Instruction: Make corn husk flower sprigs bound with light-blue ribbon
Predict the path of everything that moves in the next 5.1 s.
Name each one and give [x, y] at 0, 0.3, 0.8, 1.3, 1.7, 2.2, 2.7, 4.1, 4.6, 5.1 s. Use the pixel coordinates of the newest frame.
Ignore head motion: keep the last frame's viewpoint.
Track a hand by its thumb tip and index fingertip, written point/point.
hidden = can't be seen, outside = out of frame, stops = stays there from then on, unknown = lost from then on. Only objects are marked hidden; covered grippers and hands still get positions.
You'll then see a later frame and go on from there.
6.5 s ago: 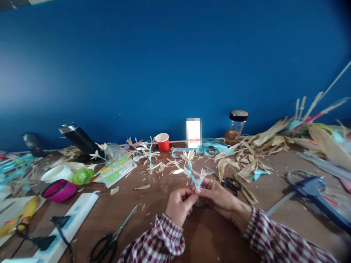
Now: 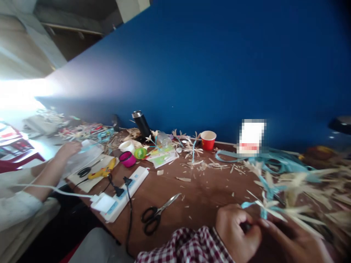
corn husk flower sprig with light-blue ribbon: [265, 205] [259, 195] [261, 202] [258, 197] [268, 200] [274, 208] [260, 198] [267, 202] [267, 198] [269, 198]
left hand: [258, 225]/[259, 228] [266, 226]/[262, 235] [276, 234]/[267, 239] [261, 225]/[258, 233] [272, 230]/[262, 235] [277, 238]/[268, 242] [277, 234]/[264, 236] [277, 233]/[265, 238] [275, 230]/[263, 236] [283, 241]/[269, 237]
right hand: [260, 219]/[260, 216] [265, 219]/[267, 227] [277, 222]/[272, 235] [263, 217]/[273, 223] [269, 218]/[265, 219] [277, 219]/[273, 222] [281, 216]/[268, 214] unknown

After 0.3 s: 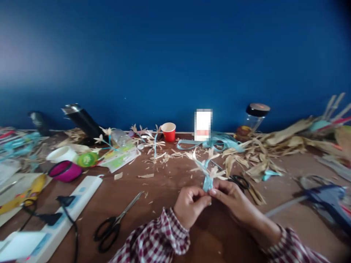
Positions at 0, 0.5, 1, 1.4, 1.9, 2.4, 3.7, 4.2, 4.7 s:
corn husk flower sprig with light-blue ribbon: [207, 174] [208, 180] [207, 176] [213, 176] [216, 181] [207, 176] [213, 178] [212, 174] [213, 174]
left hand: [212, 197]/[210, 205] [216, 202]/[213, 207] [209, 198]/[207, 205] [216, 199]/[210, 205] [217, 204]/[213, 209] [218, 201]/[211, 205] [218, 200]/[212, 206] [217, 198]/[211, 205] [220, 205]/[214, 204]
right hand: [210, 192]/[213, 197] [216, 192]/[215, 203] [208, 191]/[216, 193] [213, 190]/[211, 192] [217, 190]/[216, 193] [219, 186]/[213, 187] unknown

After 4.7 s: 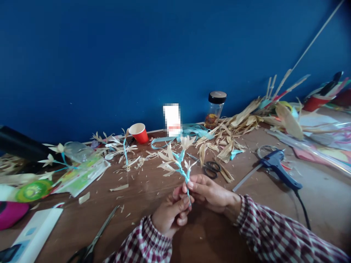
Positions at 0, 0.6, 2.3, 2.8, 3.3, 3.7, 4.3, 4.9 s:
corn husk flower sprig with light-blue ribbon: [182, 169] [182, 169] [158, 179] [161, 181] [165, 182] [177, 179] stops
left hand: [190, 198]/[188, 197] [187, 192]/[185, 199] [153, 204]/[154, 206] unknown
right hand: [188, 183]/[182, 193] [181, 186]/[184, 189] [266, 164]/[264, 161] [275, 168]/[276, 169] [234, 189]/[232, 189] [180, 203]/[179, 205] [180, 203]/[181, 203] [181, 202]/[182, 203]

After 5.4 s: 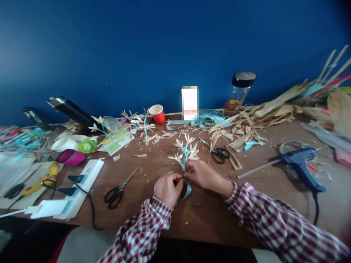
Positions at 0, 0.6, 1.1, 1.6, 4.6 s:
right hand: [186, 175]/[187, 175] [186, 180]/[185, 174] [190, 178]/[186, 177] [200, 177]/[195, 181] unknown

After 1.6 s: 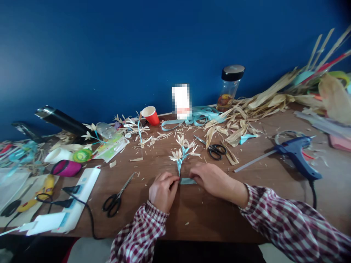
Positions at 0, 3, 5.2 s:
blue hot glue gun: [295, 149] hidden [197, 178]
left hand: [176, 180]/[179, 180] [176, 183]/[180, 183] [177, 189]/[179, 187]

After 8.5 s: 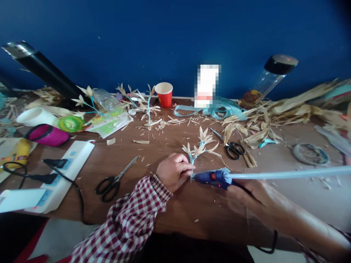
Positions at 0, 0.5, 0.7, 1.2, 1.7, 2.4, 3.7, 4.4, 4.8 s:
blue hot glue gun: [217, 178] [217, 177] [217, 177] [220, 177] [220, 175] [224, 174] [220, 176] stops

